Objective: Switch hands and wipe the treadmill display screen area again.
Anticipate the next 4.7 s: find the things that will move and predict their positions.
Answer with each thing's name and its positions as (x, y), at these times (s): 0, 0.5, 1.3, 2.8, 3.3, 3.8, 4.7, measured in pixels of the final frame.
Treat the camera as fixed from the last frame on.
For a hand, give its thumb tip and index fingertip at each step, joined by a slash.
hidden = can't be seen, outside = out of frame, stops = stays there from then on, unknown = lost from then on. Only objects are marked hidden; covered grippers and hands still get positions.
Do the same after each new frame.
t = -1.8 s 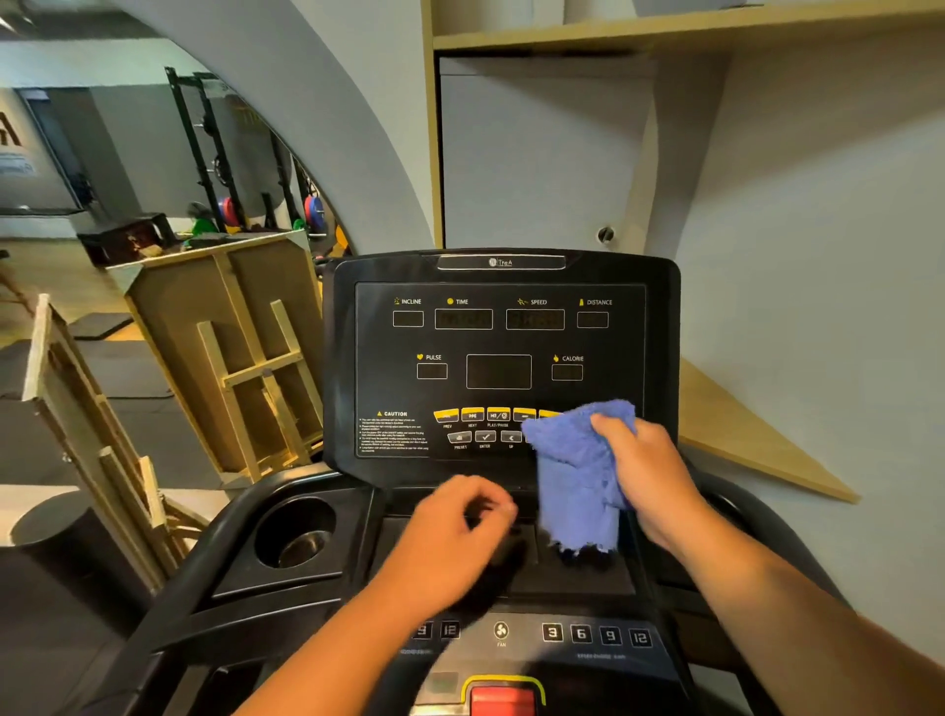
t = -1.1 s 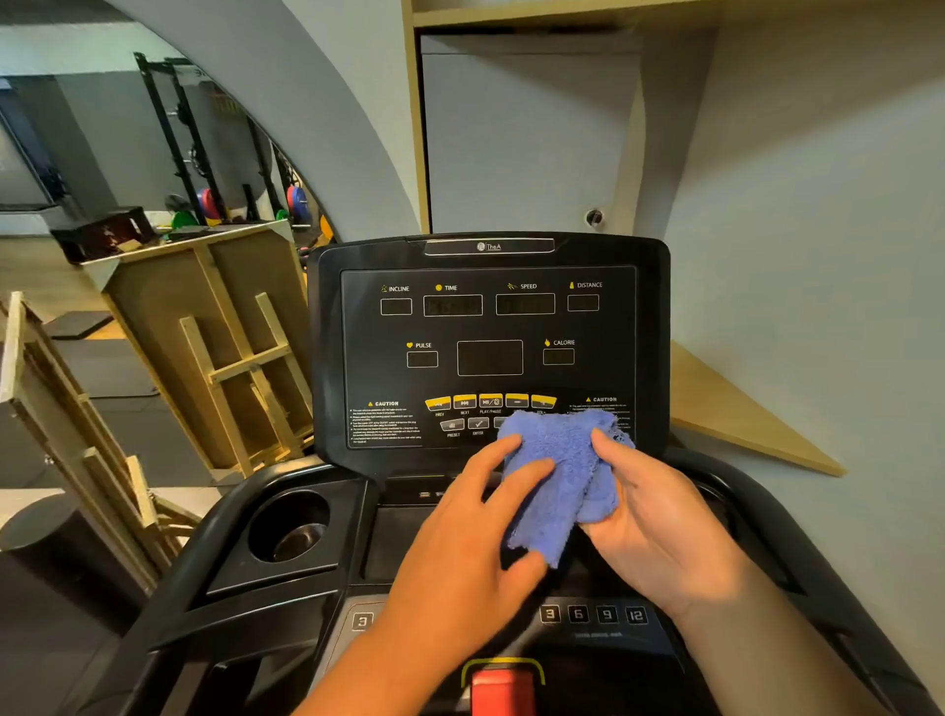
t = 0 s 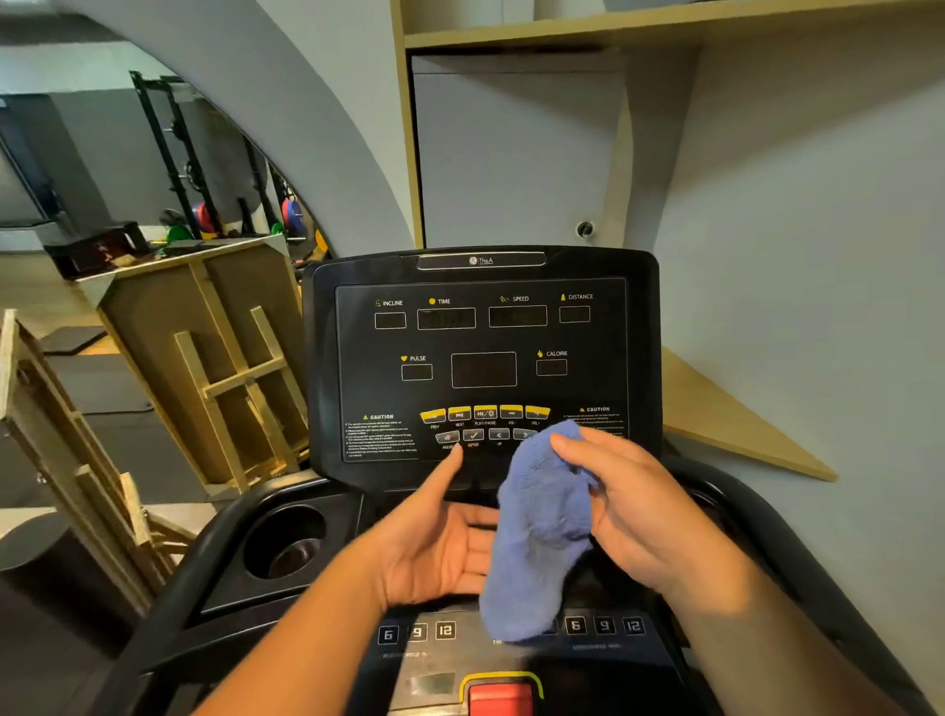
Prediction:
blue cleaning cloth: (537, 528) (533, 500) (517, 526) (510, 346) (427, 298) (542, 300) (505, 302)
left hand: (474, 450)/(523, 528) (481, 475)/(490, 435) (498, 508)/(525, 497) (542, 391)/(551, 342) (487, 309)/(455, 269) (578, 333)/(570, 286) (545, 331)/(535, 285)
right hand: (555, 444)/(529, 442) (578, 476)/(590, 429) (552, 481)/(542, 477) (672, 548)/(669, 572) (671, 557)/(667, 574) (668, 549)/(665, 572) (672, 559)/(675, 591)

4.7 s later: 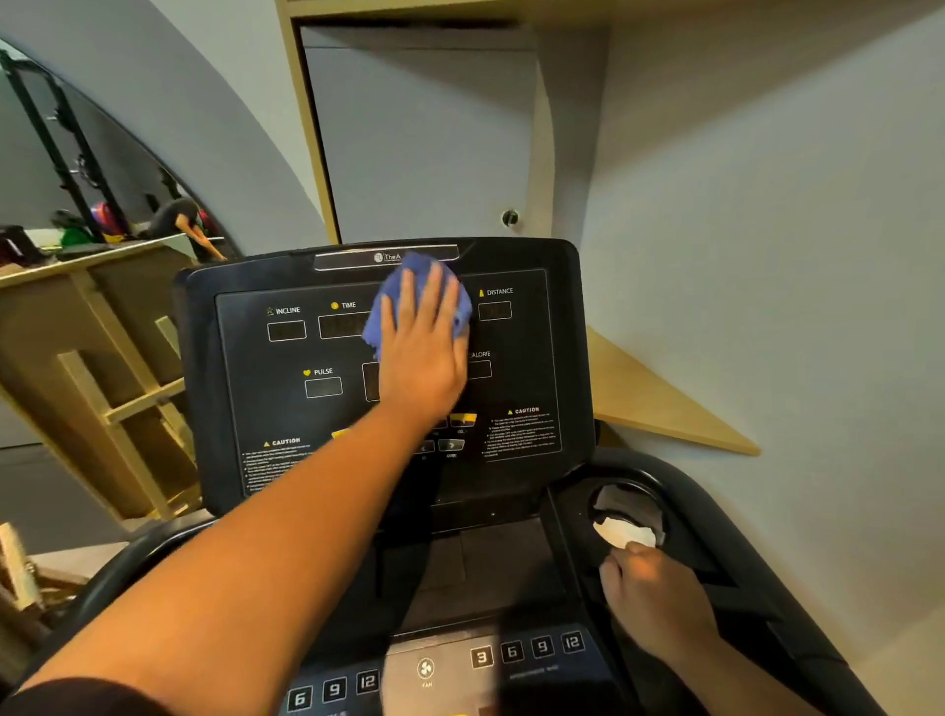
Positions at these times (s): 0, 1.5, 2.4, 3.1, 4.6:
blue cleaning cloth: (416, 301) (348, 444) (342, 354) (479, 430) (356, 504)
left hand: (463, 331)/(449, 281) (378, 492)/(400, 444) (377, 399)/(387, 352) (490, 481)/(517, 447) (382, 533)/(397, 509)

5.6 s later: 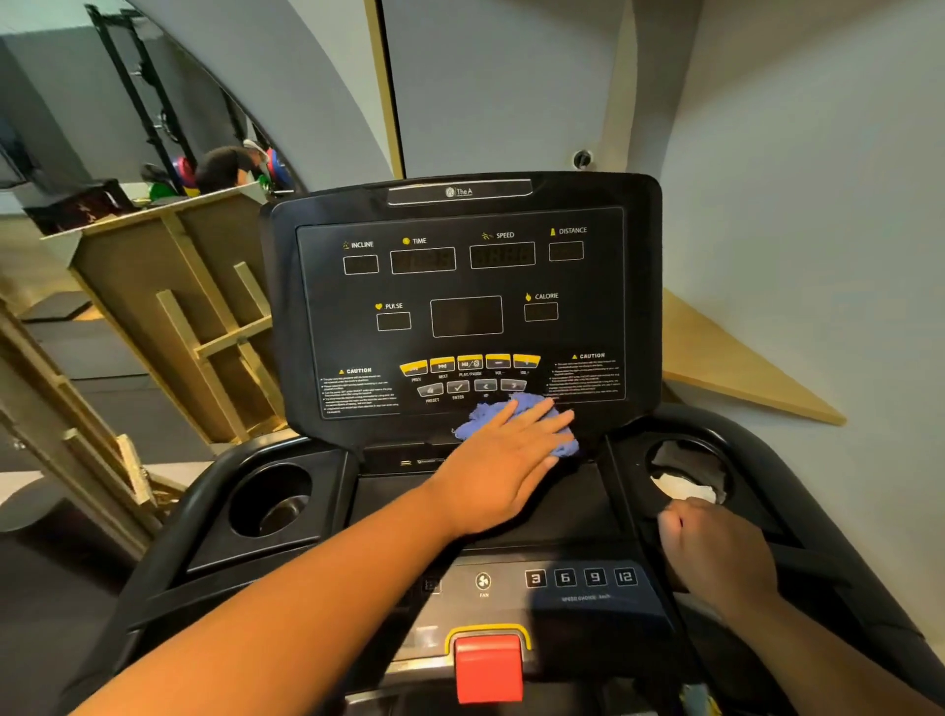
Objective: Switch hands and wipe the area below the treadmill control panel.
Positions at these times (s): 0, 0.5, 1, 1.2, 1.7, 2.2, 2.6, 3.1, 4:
blue cleaning cloth: (517, 419) (290, 492) (449, 579) (448, 575) (625, 603) (269, 573) (421, 590) (715, 684) outside
left hand: (550, 457)/(568, 426) (281, 507)/(310, 520) (537, 642)/(504, 576) (524, 618)/(468, 550) (641, 684)/(647, 618) (240, 617)/(255, 602) (500, 613)/(469, 559) (695, 663)/(701, 674) outside
right hand: (677, 520)/(682, 554) (701, 550)/(698, 553) (680, 506)/(680, 541) (681, 505)/(683, 547) (680, 509)/(681, 537) (684, 506)/(685, 543) (684, 507)/(687, 546) (656, 512)/(645, 517) (215, 683)/(216, 674)

